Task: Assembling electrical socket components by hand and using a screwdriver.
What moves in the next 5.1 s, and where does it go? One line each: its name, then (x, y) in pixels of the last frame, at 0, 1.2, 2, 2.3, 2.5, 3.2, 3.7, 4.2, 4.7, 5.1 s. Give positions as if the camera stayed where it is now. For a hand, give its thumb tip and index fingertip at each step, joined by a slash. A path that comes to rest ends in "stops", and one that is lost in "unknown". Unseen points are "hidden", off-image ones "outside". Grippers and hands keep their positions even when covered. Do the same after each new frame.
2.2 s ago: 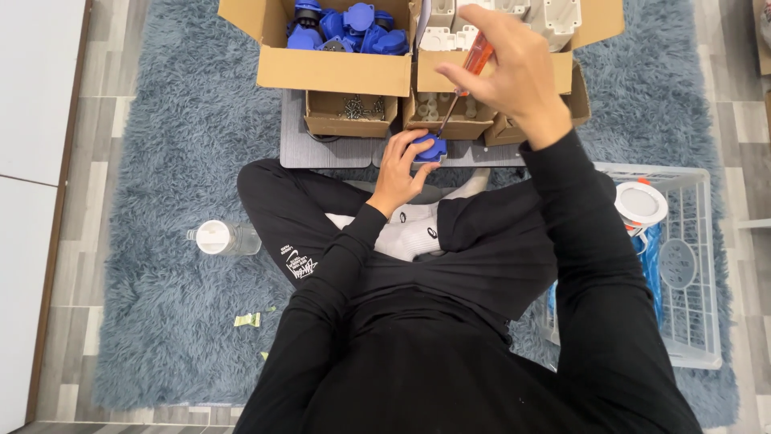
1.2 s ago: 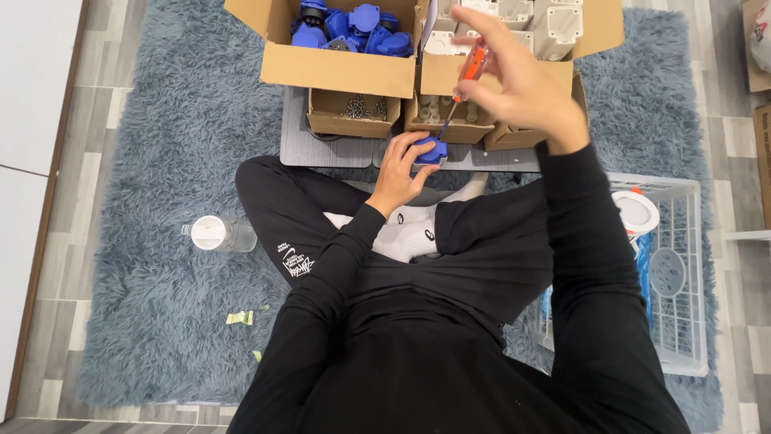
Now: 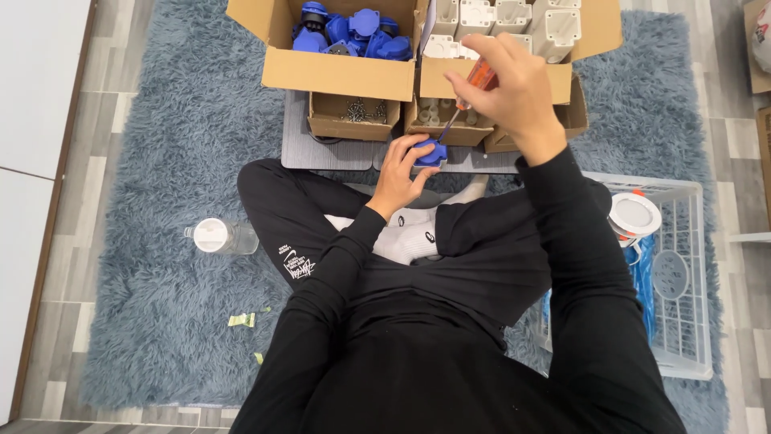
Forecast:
orange-handled screwdriver: (469, 93) (460, 97) (430, 105) (411, 113) (408, 114) (453, 142) (466, 165) (479, 165) (484, 180) (480, 195)
small metal screw: hidden hidden hidden hidden hidden (368, 123) (377, 141) (391, 136) (395, 158) (391, 181)
left hand: (437, 168)/(431, 147) (435, 168)/(430, 147) (436, 169)/(433, 146) (432, 173)/(428, 152) (433, 176)/(429, 155) (369, 132)/(360, 107) (378, 147)/(381, 133) (360, 102)/(364, 102) (389, 159)/(388, 155) (390, 181)/(388, 176)
right hand: (454, 68)/(468, 39) (462, 104)/(459, 60) (436, 111)/(453, 85) (407, 121)/(407, 98) (405, 119)/(405, 98) (480, 151)/(509, 136) (496, 173)/(521, 164) (516, 175)/(538, 168) (522, 186)/(539, 176) (517, 201)/(537, 190)

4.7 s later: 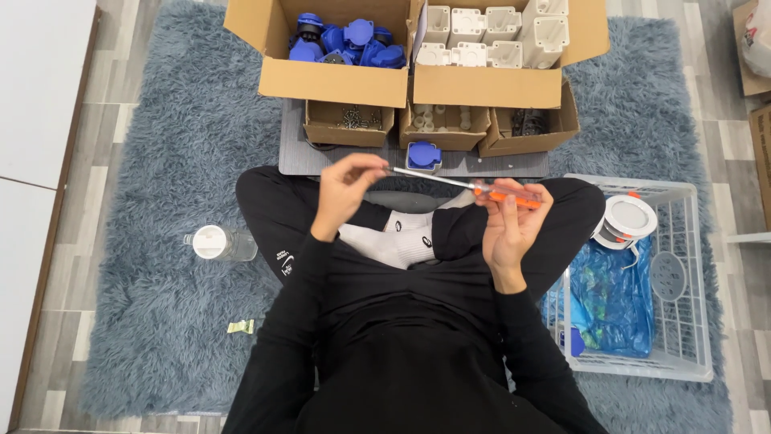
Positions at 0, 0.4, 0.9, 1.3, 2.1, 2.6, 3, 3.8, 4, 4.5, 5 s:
orange-handled screwdriver: (477, 189) (474, 205) (475, 213) (478, 212) (505, 133) (494, 125) (482, 121) (461, 119) stops
small metal screw: (389, 169) (386, 191) (386, 201) (390, 202) (439, 163) (436, 162) (435, 158) (429, 162) (429, 162) hidden hidden
left hand: (384, 170)/(383, 166) (385, 192)/(383, 186) (387, 201)/(386, 196) (390, 205)/(389, 197) (422, 174)/(419, 146) (431, 173)/(426, 146) stops
right hand: (515, 195)/(532, 185) (510, 210)/(530, 199) (505, 219)/(529, 211) (502, 219)/(530, 213) (522, 129)/(567, 86) (504, 118)/(538, 76) (486, 118)/(509, 72) (471, 125)/(473, 71) (456, 125)/(464, 74) (467, 127)/(458, 65) (433, 107)/(459, 71)

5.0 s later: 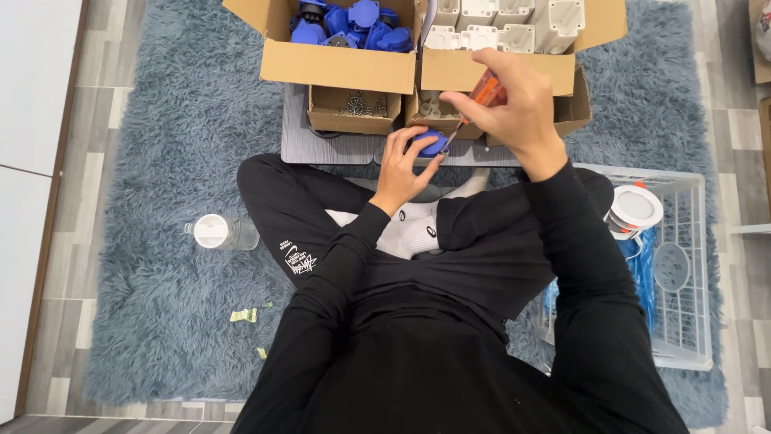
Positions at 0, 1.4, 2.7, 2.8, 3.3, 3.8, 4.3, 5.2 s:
orange-handled screwdriver: (475, 105) (466, 105) (465, 111) (466, 113) (462, 117) (464, 118) (456, 122) (442, 103)
right hand: (446, 92)/(476, 54) (458, 107)/(460, 55) (455, 105)/(468, 84) (470, 117)/(468, 92) (444, 105)/(453, 73) (464, 123)/(453, 70) (461, 127)/(446, 89) (451, 104)/(473, 82)

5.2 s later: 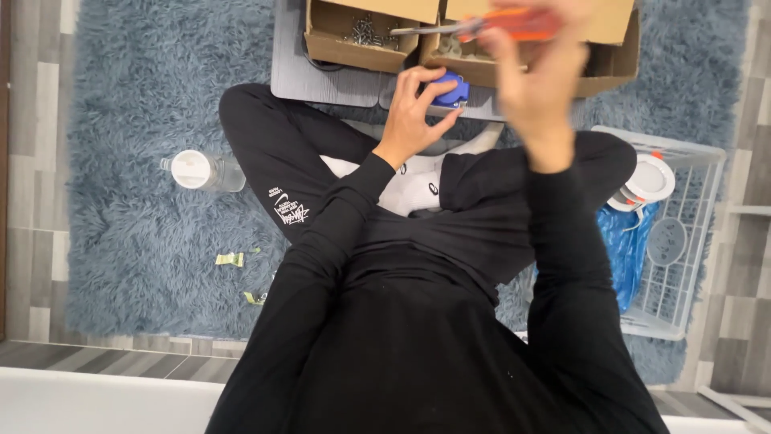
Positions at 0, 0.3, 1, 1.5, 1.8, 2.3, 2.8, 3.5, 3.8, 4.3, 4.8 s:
orange-handled screwdriver: (479, 27) (439, 31) (493, 50) (500, 112) (498, 133) (490, 161) (482, 163) (454, 129) (406, 85) (421, 36) (444, 36)
small metal screw: hidden hidden (391, 19) (396, 81) (400, 111) (392, 153) (393, 169) (408, 148) (419, 134) (439, 98) (438, 99)
left hand: (456, 109)/(453, 82) (454, 110)/(449, 88) (430, 95)/(425, 72) (398, 88)/(405, 68) (396, 112)/(404, 99) (388, 154)/(397, 144) (390, 171)/(398, 163) (450, 141)/(461, 104) (429, 97)/(403, 38) (439, 43)/outside (458, 54)/outside
right hand: (489, 28)/(527, 0) (435, 41)/(450, 16) (522, 61)/(557, 50) (542, 124)/(568, 118) (538, 140)/(562, 135) (521, 161)/(548, 152) (507, 164)/(536, 148) (430, 137)/(462, 86) (440, 115)/(467, 78) (431, 108)/(447, 86) (430, 108)/(445, 86)

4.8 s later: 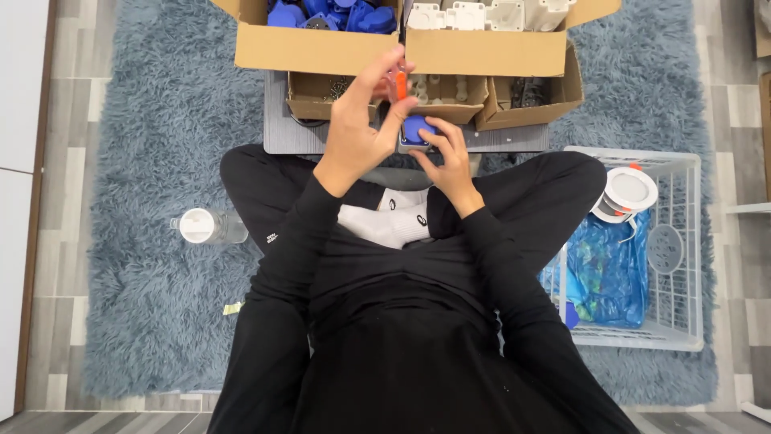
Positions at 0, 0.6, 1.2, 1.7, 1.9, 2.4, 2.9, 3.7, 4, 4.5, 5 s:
orange-handled screwdriver: (400, 92) (404, 83) (402, 88) (407, 92) (406, 90) (409, 92) (415, 91) (415, 92) (413, 90) (414, 85) (415, 95)
left hand: (416, 104)/(398, 52) (408, 80)/(425, 49) (410, 82)/(417, 51) (408, 83)/(419, 48) (423, 96)/(422, 54) (414, 90)/(423, 50) (414, 85)/(431, 47) (417, 87)/(430, 45) (432, 97)/(432, 53) (425, 89)/(430, 47) (420, 93)/(431, 55)

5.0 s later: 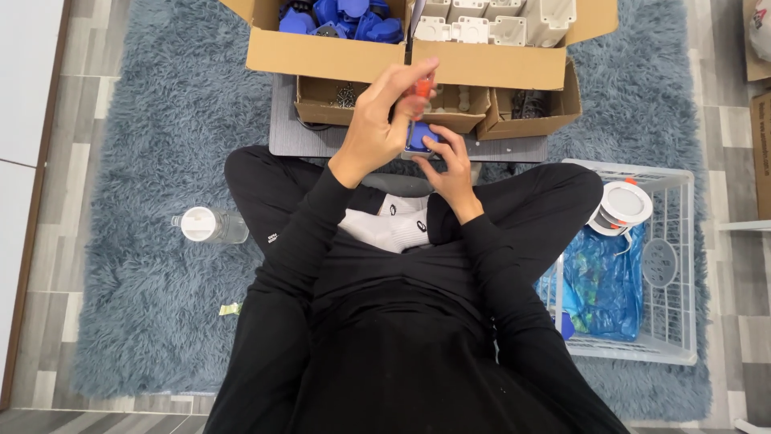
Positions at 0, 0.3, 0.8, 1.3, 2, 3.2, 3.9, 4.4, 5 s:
orange-handled screwdriver: (419, 101) (416, 99) (388, 82) (315, 76) (323, 87) (350, 179) (342, 195) (339, 195) (319, 172)
small metal screw: hidden hidden hidden hidden hidden (439, 182) (436, 190) (430, 195) (421, 189)
left hand: (423, 100)/(436, 64) (432, 119)/(429, 56) (399, 96)/(384, 36) (327, 85)/(288, 60) (334, 87)/(310, 73) (337, 177)/(272, 160) (330, 194)/(264, 176) (325, 193)/(260, 173) (312, 164)/(227, 149)
right hand: (415, 158)/(424, 139) (415, 158)/(424, 139) (417, 157)/(427, 140) (415, 160)/(423, 142) (409, 149)/(417, 133) (444, 186)/(444, 169) (435, 196)/(440, 185) (426, 201)/(434, 194) (405, 189)/(420, 151)

